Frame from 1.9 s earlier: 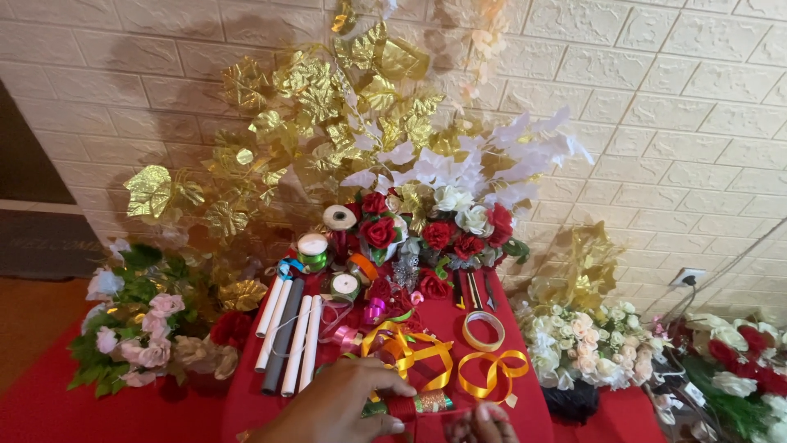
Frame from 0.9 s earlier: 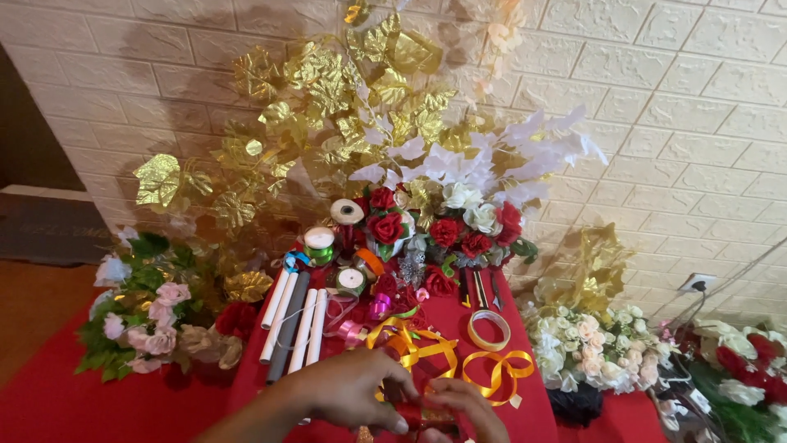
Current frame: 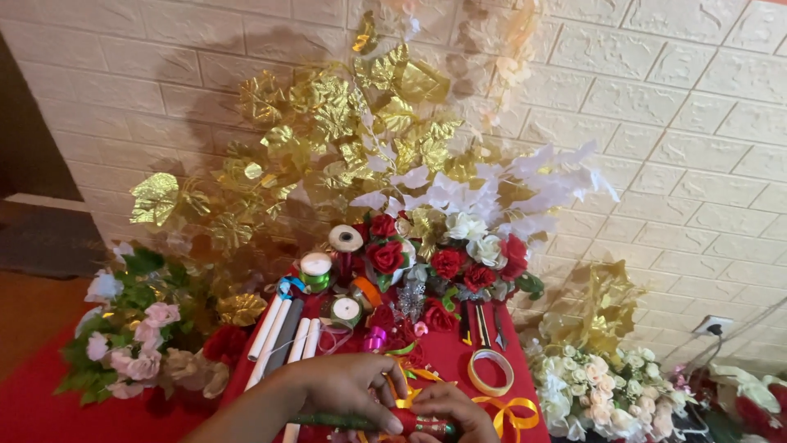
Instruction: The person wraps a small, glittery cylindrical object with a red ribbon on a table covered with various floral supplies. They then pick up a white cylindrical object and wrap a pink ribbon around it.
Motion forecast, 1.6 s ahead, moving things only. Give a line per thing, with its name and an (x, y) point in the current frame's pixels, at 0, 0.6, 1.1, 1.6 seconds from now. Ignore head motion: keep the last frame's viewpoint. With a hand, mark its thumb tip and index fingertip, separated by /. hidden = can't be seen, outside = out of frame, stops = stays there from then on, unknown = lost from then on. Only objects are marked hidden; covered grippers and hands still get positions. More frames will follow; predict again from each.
glittery red and green decorated tube: (375, 422) (424, 389) (388, 396) (376, 404)
thin red ribbon: (407, 421) (442, 400) (429, 417) hidden
left hand: (396, 428)/(404, 399) (450, 369)/(459, 341) (429, 407)/(431, 390) (422, 425)/(431, 397)
right hand: (410, 434)/(412, 410) (444, 418)/(452, 394) (448, 419)/(434, 406) (430, 423)/(433, 406)

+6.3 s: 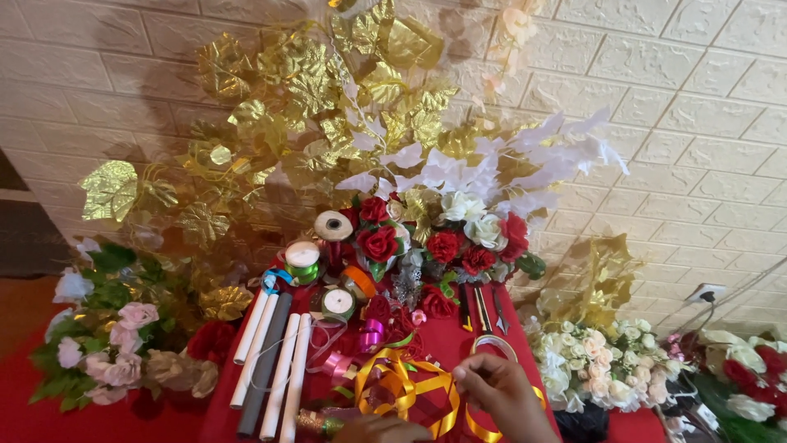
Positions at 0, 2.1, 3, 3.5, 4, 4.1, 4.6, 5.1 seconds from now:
glittery red and green decorated tube: (369, 434) (358, 436) (389, 440) outside outside stops
thin red ribbon: (450, 400) (439, 431) (435, 410) (433, 417) stops
left hand: outside (427, 438)/(434, 438) (430, 435)/outside outside/(434, 431) outside/(429, 412) outside/(426, 411) (415, 442)/(430, 411) outside/(430, 416)
right hand: (455, 369)/(456, 384) (429, 410)/(429, 421) (444, 396)/(440, 404) (439, 404)/(441, 413) (435, 416)/(436, 421) (434, 418)/(432, 422) (434, 420)/(430, 415) (443, 415)/(435, 392)

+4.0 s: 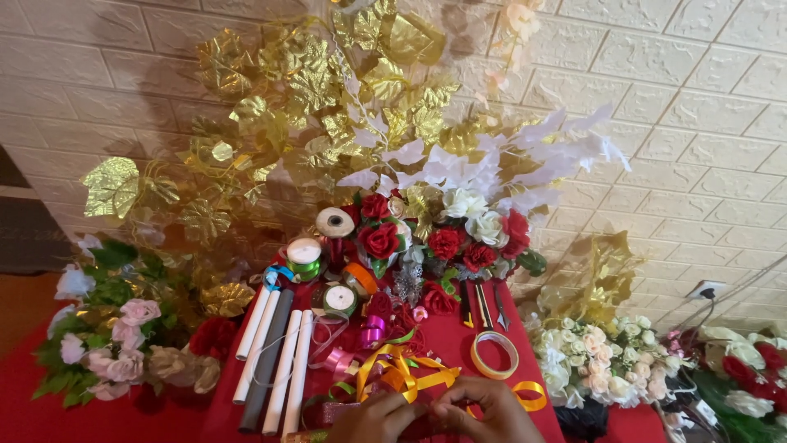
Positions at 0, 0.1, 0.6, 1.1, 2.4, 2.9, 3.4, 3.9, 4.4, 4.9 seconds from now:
glittery red and green decorated tube: (387, 436) (387, 435) (386, 434) (387, 433) (389, 410) (394, 415) (400, 415) (406, 425) (413, 426) (394, 424)
left hand: (432, 441)/(429, 405) (429, 441)/(426, 404) (415, 435)/(430, 404) (415, 440)/(430, 409) (416, 401)/(416, 388) (421, 405)/(425, 391) (414, 417)/(422, 387) (420, 414)/(424, 407) (430, 420)/(431, 405) (406, 401)/(408, 384)
right hand: (436, 408)/(436, 414) (434, 411)/(433, 415) (434, 412)/(430, 408) (443, 408)/(435, 386) (433, 420)/(446, 391) (424, 409)/(425, 393) (427, 406)/(427, 391) (431, 424)/(425, 394) (431, 425)/(421, 394) (431, 420)/(438, 381)

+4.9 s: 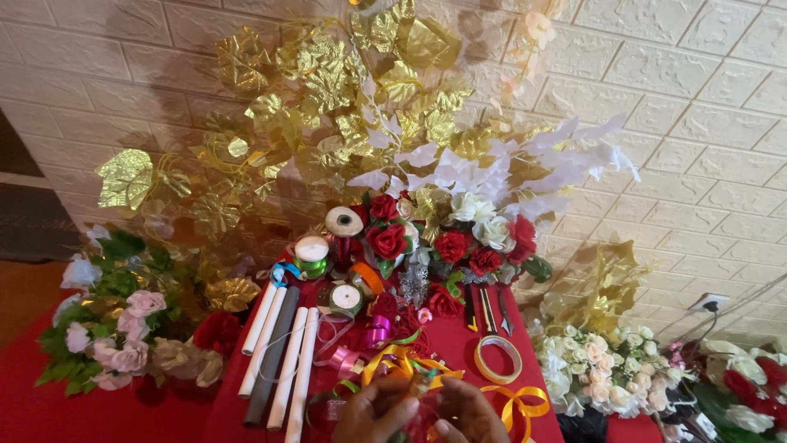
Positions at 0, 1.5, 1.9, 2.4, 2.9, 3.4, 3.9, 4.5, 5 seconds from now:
glittery red and green decorated tube: (401, 425) (397, 419) (412, 429) (420, 436) (418, 433) (414, 433) (410, 430) (418, 435) (416, 438)
thin red ribbon: (423, 415) (435, 406) (447, 411) (453, 412) (432, 415) (448, 406) (456, 408) (448, 413) (449, 403)
left hand: (413, 403)/(415, 386) (409, 391)/(403, 377) (432, 402)/(426, 403) (433, 412)/(434, 407) (421, 408)/(426, 403) (430, 415)/(428, 408) (432, 424)/(427, 403) (431, 439)/(434, 414) (433, 415)/(434, 411)
right hand: (436, 422)/(444, 384) (452, 414)/(460, 423) (472, 405)/(472, 414) (485, 388)/(477, 368) (453, 383)/(441, 393) (475, 379)/(478, 378) (470, 392)/(463, 384) (455, 407)/(454, 405) (466, 403)/(461, 396)

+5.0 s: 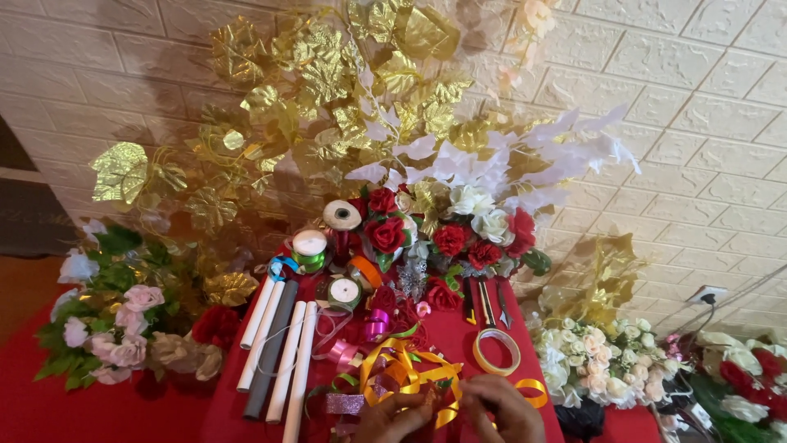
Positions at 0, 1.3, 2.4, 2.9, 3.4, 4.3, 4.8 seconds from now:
thin red ribbon: (448, 396) (432, 402) stops
right hand: (464, 395)/(459, 389) (434, 405)/(434, 402) (437, 406)/(443, 404) (443, 413)/(441, 407) (444, 407)/(453, 401) (439, 407)/(440, 405) (446, 416)/(444, 409)

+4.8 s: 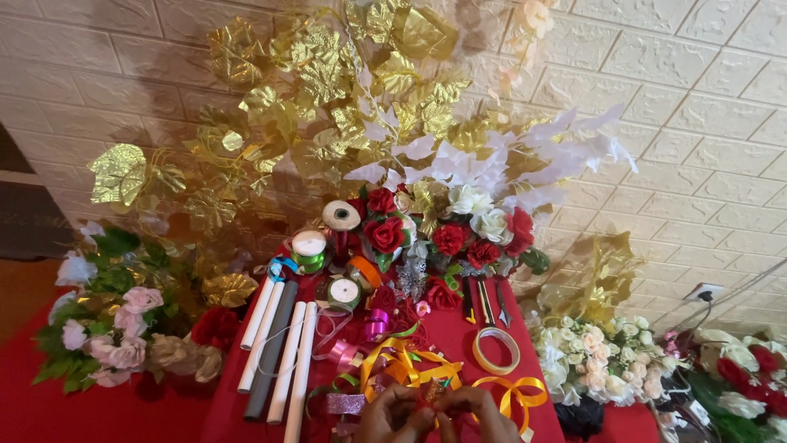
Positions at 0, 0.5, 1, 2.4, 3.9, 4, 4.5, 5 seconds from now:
glittery red and green decorated tube: (417, 418) (420, 420) (415, 419) (402, 415) (411, 439) (410, 440) (413, 442) outside
thin red ribbon: (429, 405) (432, 402) (438, 400) (432, 395) (421, 427) (422, 429) (422, 410) (423, 398)
left hand: (434, 407)/(426, 398) (434, 407)/(427, 397) (428, 409)/(425, 398) (412, 389)/(407, 378) (435, 439)/(430, 426) (432, 441)/(429, 428) outside/(432, 431) outside/(436, 440)
right hand: (445, 415)/(443, 408) (442, 409)/(450, 402) (463, 412)/(449, 395) (446, 401)/(450, 390) (433, 433)/(418, 416) (432, 433)/(420, 421) (430, 411)/(426, 409) (425, 383)/(422, 381)

